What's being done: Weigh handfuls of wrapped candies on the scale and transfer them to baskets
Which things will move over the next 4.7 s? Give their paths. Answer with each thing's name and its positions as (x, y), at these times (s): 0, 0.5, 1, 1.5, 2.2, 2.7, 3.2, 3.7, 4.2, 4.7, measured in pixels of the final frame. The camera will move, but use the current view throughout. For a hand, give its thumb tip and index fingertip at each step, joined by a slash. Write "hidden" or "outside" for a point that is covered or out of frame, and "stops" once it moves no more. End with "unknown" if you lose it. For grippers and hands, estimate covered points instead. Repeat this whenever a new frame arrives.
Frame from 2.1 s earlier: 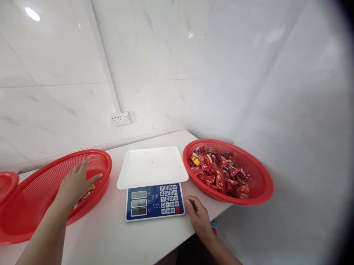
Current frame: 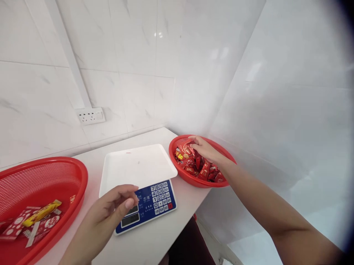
large red packet with gold print: (188, 149) (128, 172) (136, 176) (132, 164) stops
small red candy with white lettering: hidden (146, 173) (150, 170) (153, 168) (153, 162) stops
left hand: (132, 199)/(134, 189) (129, 178)/(128, 168) (134, 183)/(129, 168) (121, 177)/(98, 163) (110, 177)/(93, 161) (112, 179)/(97, 160) (118, 178)/(105, 160) (117, 178)/(109, 162) (117, 179)/(109, 164) (120, 181)/(116, 168)
right hand: (191, 145)/(187, 140) (143, 168)/(140, 156) (136, 167)/(145, 171) (139, 157)/(142, 160) (148, 160)/(149, 149) (174, 152)/(171, 145) (198, 173)/(193, 167) (192, 169)/(184, 157) (197, 158)/(191, 151) unknown

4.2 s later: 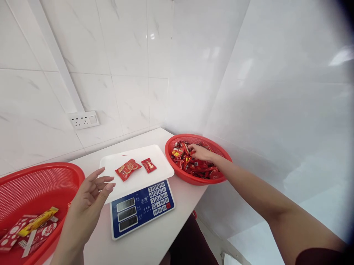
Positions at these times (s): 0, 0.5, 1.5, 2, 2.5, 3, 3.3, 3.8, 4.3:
left hand: (111, 183)/(104, 168) (115, 185)/(111, 172) (106, 187)/(104, 174) (109, 186)/(106, 175) (112, 187)/(109, 176) (112, 188)/(110, 176) (114, 189)/(112, 176) (119, 189)/(116, 178) (123, 190)/(120, 177)

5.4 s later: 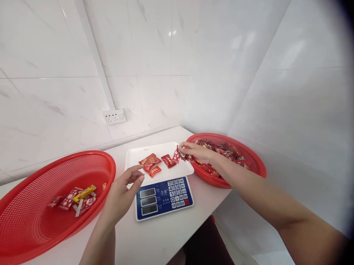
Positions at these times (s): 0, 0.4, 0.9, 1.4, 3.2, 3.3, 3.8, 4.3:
red candy with white dots: (177, 155) (164, 175) stops
left hand: (143, 176)/(143, 167) (137, 175)/(136, 166) (133, 171)/(132, 164) (133, 171)/(131, 165) (130, 173)/(130, 165) (131, 173)/(130, 165) (132, 171)/(128, 164) (134, 173)/(132, 165)
right hand: (179, 149)/(181, 151) (181, 147)/(181, 150) (211, 152)/(210, 151) unknown

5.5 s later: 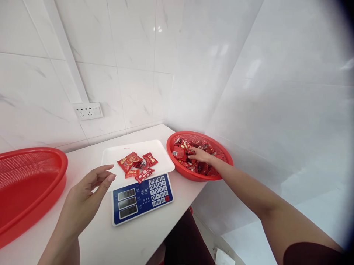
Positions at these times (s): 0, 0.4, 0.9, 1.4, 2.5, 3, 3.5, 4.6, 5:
dark red candy with picture: hidden hidden (165, 152) (153, 163) stops
left hand: (112, 177)/(111, 167) (112, 176)/(111, 167) (111, 177)/(111, 168) (101, 176)/(102, 167) (104, 176)/(105, 168) (102, 175)/(104, 168) (95, 173)/(97, 165) (95, 176)/(99, 168) (99, 176)/(101, 168)
right hand: (188, 158)/(187, 151) (190, 149)/(188, 146) (160, 148)/(158, 145) (196, 157)/(196, 151) (157, 182)/(153, 171) (148, 169)/(141, 165) (171, 191)/(174, 196) (171, 182)/(170, 186) (171, 183)/(169, 185)

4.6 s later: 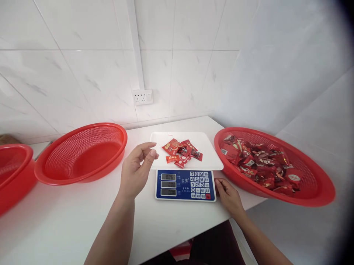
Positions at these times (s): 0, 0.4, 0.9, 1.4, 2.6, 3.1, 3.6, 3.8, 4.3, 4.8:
large red packet with gold print: (172, 146) (172, 146) (172, 146) (172, 146) (172, 146) (172, 146) (172, 146) (175, 143) (170, 139) (100, 157)
small orange-red candy: (173, 158) (173, 158) (173, 158) hidden (181, 158) (144, 148) (99, 165) (78, 173) stops
red candy with white dots: (183, 160) (183, 160) (183, 160) (183, 160) (184, 160) (148, 144) hidden hidden hidden hidden
left hand: (154, 152)/(155, 146) (156, 152)/(157, 146) (162, 154)/(162, 149) (194, 181)/(189, 159) (183, 164)/(178, 158) (148, 149)/(147, 142) (135, 148)/(128, 139) (179, 158)/(178, 142) (168, 141)/(169, 140) (139, 140)/(135, 133)

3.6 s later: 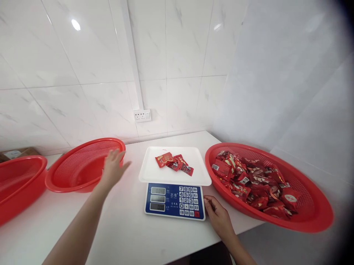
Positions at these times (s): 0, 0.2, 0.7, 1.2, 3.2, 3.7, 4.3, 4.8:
large red packet with gold print: (164, 160) (167, 158) (161, 154) (97, 166) stops
small orange-red candy: (95, 175) (79, 180) stops
red packet with white label: hidden hidden hidden hidden hidden hidden (233, 156) (168, 171)
left hand: (130, 161)/(125, 153) (169, 173)/(169, 157) (160, 156)/(161, 154) (134, 155)/(132, 148) (156, 171)/(153, 159) unknown
right hand: (204, 199)/(201, 200) (204, 200)/(201, 201) (204, 200)/(201, 200) (204, 200)/(201, 201) (235, 196)/(222, 177) (240, 169)/(237, 163) (233, 154)/(228, 155) (222, 176)/(220, 163)

